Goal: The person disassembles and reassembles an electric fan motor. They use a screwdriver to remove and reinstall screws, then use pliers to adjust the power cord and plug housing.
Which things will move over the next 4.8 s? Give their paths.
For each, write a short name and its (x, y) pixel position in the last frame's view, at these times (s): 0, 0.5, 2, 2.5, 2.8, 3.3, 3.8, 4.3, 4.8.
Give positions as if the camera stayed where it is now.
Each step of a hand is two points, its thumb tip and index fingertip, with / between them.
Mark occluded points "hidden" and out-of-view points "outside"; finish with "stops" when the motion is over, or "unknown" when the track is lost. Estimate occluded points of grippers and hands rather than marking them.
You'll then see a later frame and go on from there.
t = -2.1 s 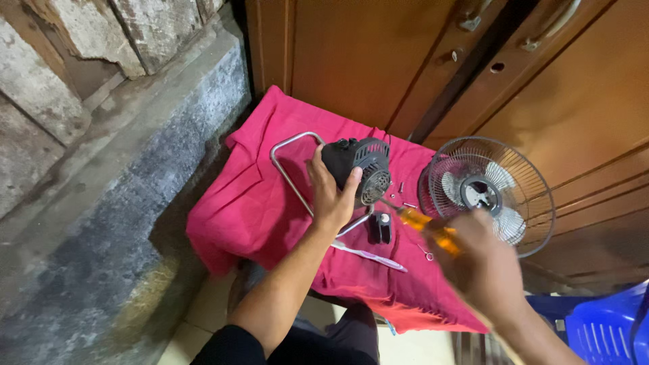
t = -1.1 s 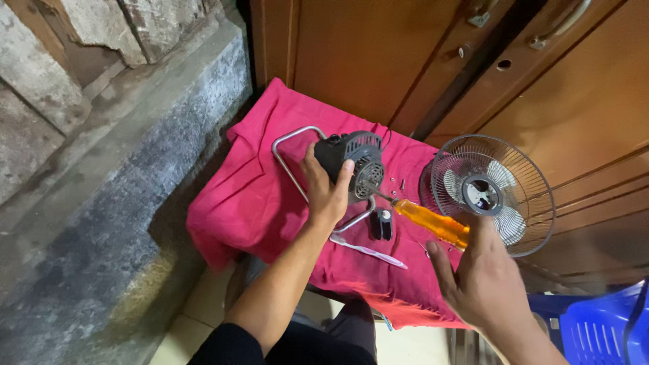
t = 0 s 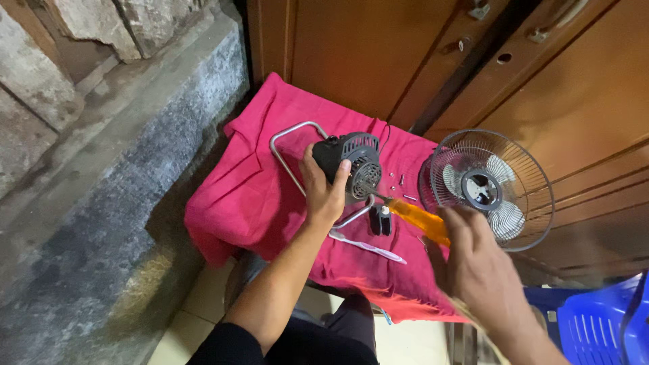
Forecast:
black fan motor housing: (348, 163) (355, 164) (328, 148) (337, 155) (342, 160) (342, 162) (344, 167) (333, 160) (340, 156)
orange-handled screwdriver: (414, 217) (408, 224) (407, 233) stops
white and pink toothbrush: (368, 247) (368, 247) (368, 247) (372, 238) (353, 194) (360, 194) (395, 168) (356, 218) (366, 203)
left hand: (347, 161)/(315, 142) (358, 165)/(321, 138) (299, 143)/(306, 135) (312, 149)/(312, 136) (318, 154)/(312, 140) (318, 159)/(313, 141) (316, 160)/(323, 144) (301, 154)/(325, 145) (312, 152)/(330, 146)
right hand: (430, 248)/(447, 214) (432, 254)/(420, 211) (406, 253)/(420, 243) (380, 259)/(383, 252) (366, 223)/(364, 216) (382, 226)/(380, 219) (416, 191)/(407, 190) (368, 235)/(366, 241) (379, 232)/(376, 233)

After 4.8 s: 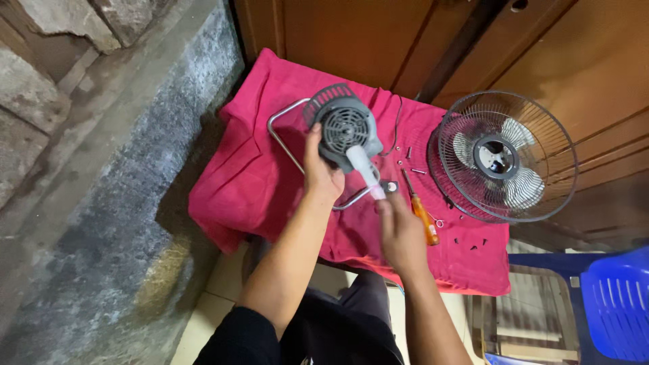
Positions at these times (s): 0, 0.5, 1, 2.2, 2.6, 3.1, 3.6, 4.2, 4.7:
black fan motor housing: (343, 128) (341, 128) (348, 143) (309, 103) (302, 103) (314, 115) (318, 118) (306, 134) (295, 139)
white and pink toothbrush: (370, 177) (384, 189) (415, 128) (390, 212) (366, 228) stops
black forked plastic bracket with round sticker: (389, 190) (389, 190) (389, 190) (389, 190) (389, 190) (393, 190) (375, 193) (379, 207) (379, 207)
left hand: (312, 127)/(331, 118) (327, 131)/(313, 121) (321, 142)/(323, 121) (273, 94)/(295, 82) (264, 105)/(295, 93) (278, 113)/(299, 108) (281, 116)/(312, 113) (265, 129)/(310, 115) (256, 129)/(292, 118)
right hand: (387, 206)/(384, 207) (397, 205)/(393, 210) (430, 140)/(427, 148) (406, 226)/(412, 222) (389, 216)/(401, 212) (392, 200)/(398, 182) (366, 204)/(375, 184) (399, 199)/(404, 187) (415, 193)/(419, 192)

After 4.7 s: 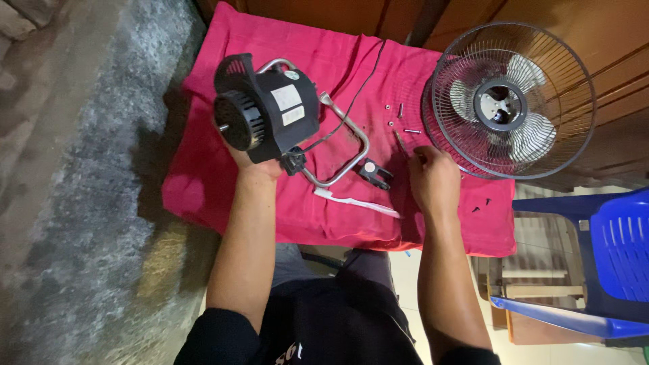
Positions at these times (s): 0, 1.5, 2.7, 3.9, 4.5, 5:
black fan motor housing: (269, 109) (259, 120) (246, 120) (259, 121) (261, 123) (258, 127)
small metal torsion spring: (444, 184) (444, 184) hidden (292, 165) (286, 152) (282, 148)
left hand: (220, 106)/(260, 85) (226, 122)/(258, 104) (219, 125)/(242, 102) (228, 118)/(247, 96) (229, 127)/(246, 105) (266, 131)/(256, 119)
right hand: (415, 153)/(420, 151) (454, 206)/(464, 192) (445, 200)/(450, 193) (301, 166)/(298, 162) (293, 164)/(296, 163) (291, 169)/(287, 155)

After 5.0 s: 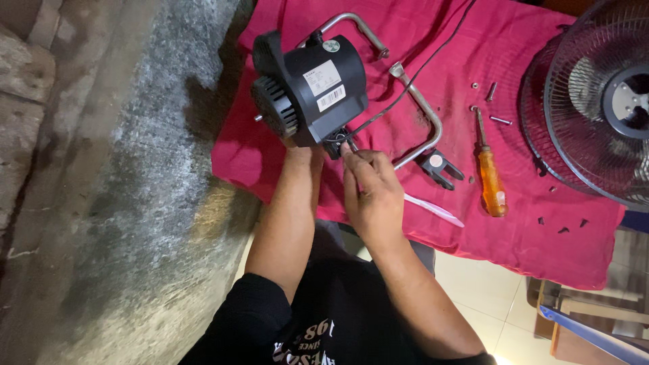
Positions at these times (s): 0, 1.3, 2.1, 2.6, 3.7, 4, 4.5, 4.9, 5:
black fan motor housing: (311, 89) (405, 20) (533, 10) (499, 28) (445, 18) (389, 17) (387, 34) (383, 39) (387, 43)
small metal torsion spring: (341, 139) (424, 128) (483, 127) (477, 127) (489, 112) (430, 94) (421, 104) (432, 114) (436, 118)
left hand: (319, 94)/(311, 80) (354, 2)/outside (488, 29)/outside (447, 53)/(431, 10) (383, 44)/(436, 30) (332, 44)/(369, 17) (333, 63)/(382, 44) (336, 76)/(374, 51) (342, 78)/(377, 53)
right hand: (346, 162)/(344, 146) (398, 140)/(424, 104) (512, 111)/(500, 82) (505, 116)/(493, 89) (515, 119)/(504, 94) (595, 214)/(587, 203) (554, 239)/(559, 236) stops

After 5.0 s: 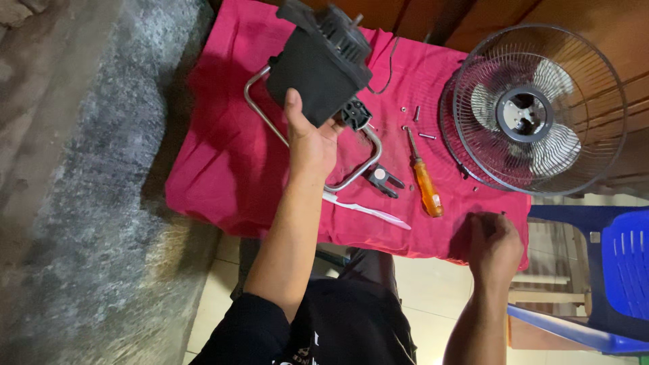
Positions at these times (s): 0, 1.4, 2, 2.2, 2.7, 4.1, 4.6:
black fan motor housing: (319, 67) (330, 78) (323, 74) (321, 75) (321, 77) (325, 78) (318, 81)
small metal torsion spring: (367, 125) (375, 141) (345, 127) (344, 128) (349, 130) (345, 124) (333, 130)
left hand: (286, 95)/(313, 77) (286, 107)/(325, 88) (282, 102)/(342, 97) (281, 104)/(344, 99) (280, 106)/(334, 101) (290, 105)/(342, 91) (288, 113)/(346, 94)
right hand: (475, 217)/(480, 216) (390, 138)/(396, 134) (377, 136)/(382, 129) (371, 142)/(381, 135) (369, 142)/(377, 137) (353, 133)/(359, 119) (455, 211)/(459, 201)

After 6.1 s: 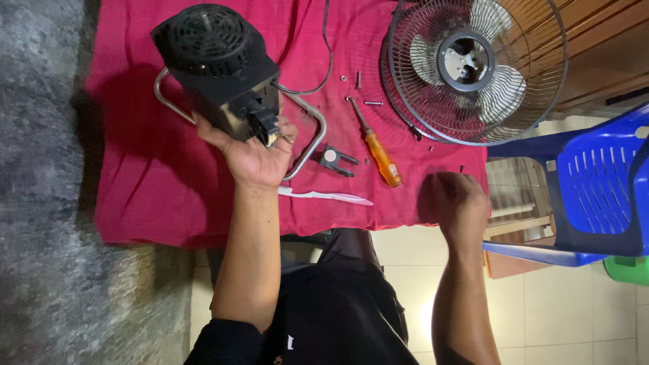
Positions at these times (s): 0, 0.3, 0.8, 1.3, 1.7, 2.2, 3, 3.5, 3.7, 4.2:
black fan motor housing: (221, 71) (230, 74) (245, 71) (243, 73) (237, 70) (195, 63) (203, 67) (224, 71) (222, 71) (214, 69)
black forked plastic bracket with round sticker: (336, 160) (336, 160) (336, 160) (336, 160) (336, 160) (336, 160) (334, 160) (320, 156) (323, 151) (322, 144)
small metal torsion spring: (273, 137) (279, 138) (303, 132) (286, 134) (273, 136) (257, 137) (268, 132) (297, 132) stops
left hand: (194, 122)/(243, 86) (198, 117)/(242, 89) (204, 114)/(252, 80) (207, 119)/(246, 79) (202, 114)/(237, 80) (150, 110)/(208, 78) (161, 117)/(212, 85) (182, 123)/(215, 79) (182, 123)/(218, 79) (177, 126)/(215, 80)
right hand: (439, 181)/(443, 177) (429, 178)/(435, 179) (377, 157)/(371, 150) (306, 135)/(310, 127) (392, 155)/(394, 150) (417, 174)/(416, 166) (332, 177)/(343, 146) (319, 170)/(320, 145) (318, 163)/(322, 140) (308, 162)/(320, 134)

